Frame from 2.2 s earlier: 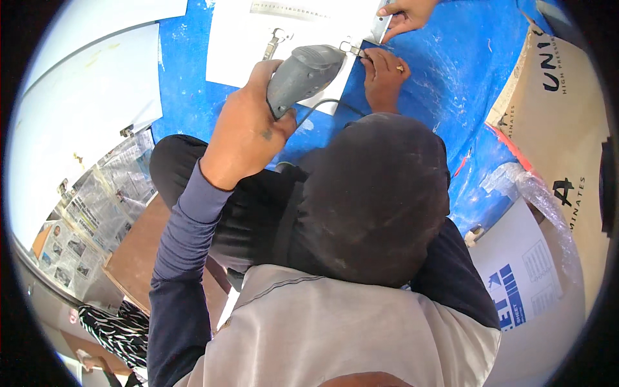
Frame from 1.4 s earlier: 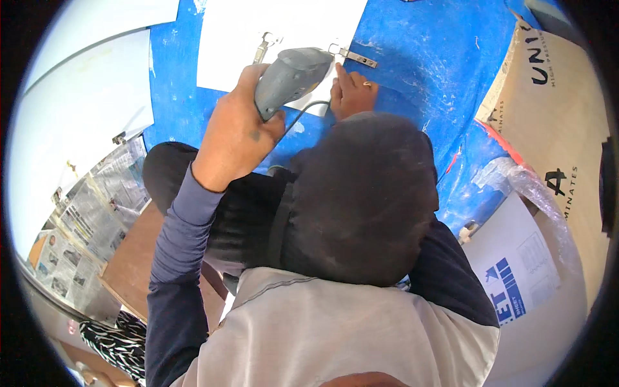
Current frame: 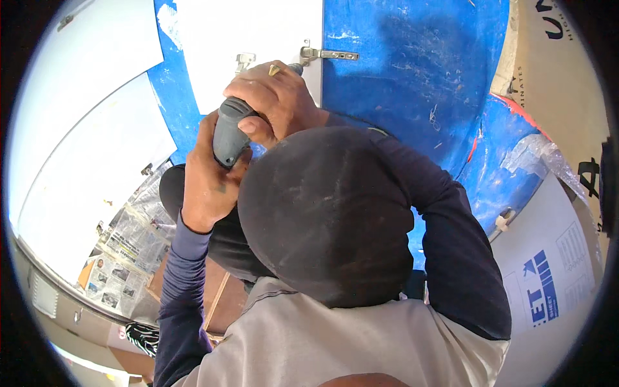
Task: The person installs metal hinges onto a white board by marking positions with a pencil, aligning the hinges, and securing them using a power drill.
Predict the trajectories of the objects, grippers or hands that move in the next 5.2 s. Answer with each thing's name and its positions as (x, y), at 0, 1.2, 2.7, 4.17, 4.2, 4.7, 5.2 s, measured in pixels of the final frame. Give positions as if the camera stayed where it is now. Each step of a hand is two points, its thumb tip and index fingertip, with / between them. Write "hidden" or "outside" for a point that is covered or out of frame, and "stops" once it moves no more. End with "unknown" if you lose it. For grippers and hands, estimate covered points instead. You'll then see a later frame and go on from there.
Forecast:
grey corded power drill: (235, 124) (238, 123) (177, 133) (170, 146) (169, 145) (162, 152) (163, 145)
metal cabinet hinge: (329, 55) (329, 55) (323, 52) (314, 50) (317, 51) (312, 41) (326, 55)
left hand: (243, 152)/(226, 110) (250, 153)/(231, 112) (185, 158)/(189, 139) (177, 155)/(180, 137) (177, 157)/(180, 139) (174, 175)/(173, 155) (178, 170)/(181, 147)
right hand: (241, 129)/(229, 92) (243, 126)/(231, 92) (331, 58)/(334, 40) (335, 51)/(331, 32) (335, 51)/(330, 31) (329, 48)/(323, 30) (348, 54)/(348, 20)

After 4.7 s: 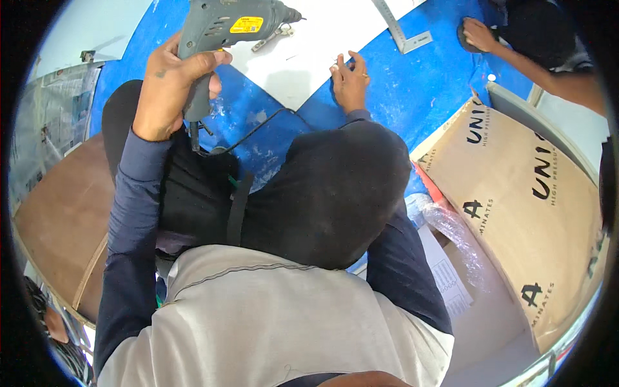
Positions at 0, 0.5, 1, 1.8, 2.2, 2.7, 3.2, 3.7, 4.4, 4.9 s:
grey corded power drill: (228, 25) (244, 22) (232, 22) (224, 22) (223, 18) (228, 26) (219, 53) (252, 61) (269, 86) (266, 81)
metal cabinet hinge: (345, 64) (347, 77) (345, 73) (343, 72) (341, 70) (345, 76) stops
metal try square: (399, 38) (399, 38) (399, 38) (399, 38) (399, 38) (399, 38) (388, 32) (401, 34) (407, 49) hidden
left hand: (223, 53)/(222, 39) (235, 53)/(240, 41) (225, 52)/(227, 39) (219, 49)/(221, 38) (215, 47)/(219, 34) (210, 60)/(211, 44) (206, 86)/(201, 67) (233, 95)/(236, 68) (243, 115)/(248, 84) (238, 110)/(245, 82)
right hand: (331, 73)/(337, 60) (338, 86)/(358, 67) (339, 77)/(349, 68) (341, 77)/(347, 71) (340, 76)/(344, 73) (365, 68)/(370, 63) (426, 21)/(431, 24) (408, 45)/(409, 42) (331, 99)/(323, 97) (321, 92)/(312, 91)

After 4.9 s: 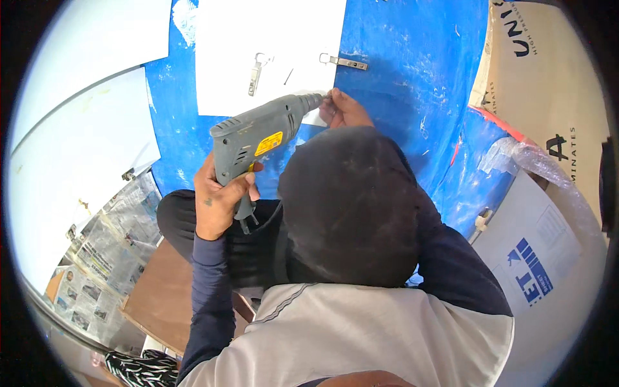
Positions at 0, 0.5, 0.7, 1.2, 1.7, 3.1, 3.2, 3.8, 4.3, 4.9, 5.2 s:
grey corded power drill: (259, 134) (271, 122) (274, 101) (277, 77) (284, 67) (310, 52) (311, 52) (310, 51) (310, 46) (129, 77) (169, 109)
left hand: (249, 177)/(244, 145) (259, 171)/(240, 128) (259, 151)/(241, 107) (260, 125)/(247, 84) (267, 111)/(258, 69) (281, 63)/(280, 24) (281, 63)/(281, 24) (282, 61)/(285, 21) (286, 62)/(289, 23) (120, 105)/(136, 86) (159, 138)/(169, 122)
right hand: (337, 91)/(328, 95) (323, 69)/(317, 75) (322, 60)/(315, 60) (318, 55)/(312, 53) (316, 53)/(314, 51) (294, 8)/(276, 23) (296, 7)/(277, 21) (297, 6)/(277, 20) (297, 11)/(279, 22) (353, 66)/(355, 49) (355, 69)/(357, 58)

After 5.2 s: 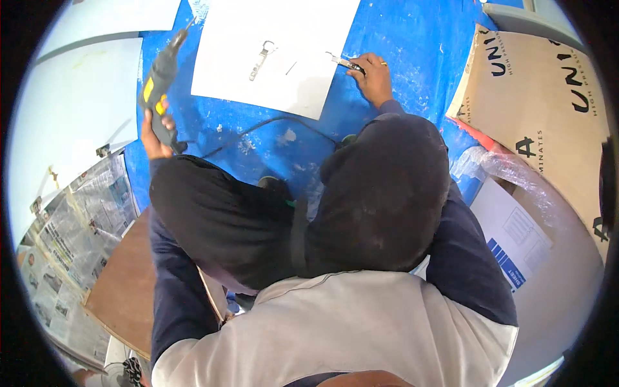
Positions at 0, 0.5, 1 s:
grey corded power drill: (161, 82) (160, 112) (158, 119)
left hand: (145, 112)/(158, 97) (157, 142)/(168, 130) (160, 151)/(169, 138)
right hand: (348, 72)/(351, 62) (349, 70)/(354, 63) (353, 45)/(350, 44)

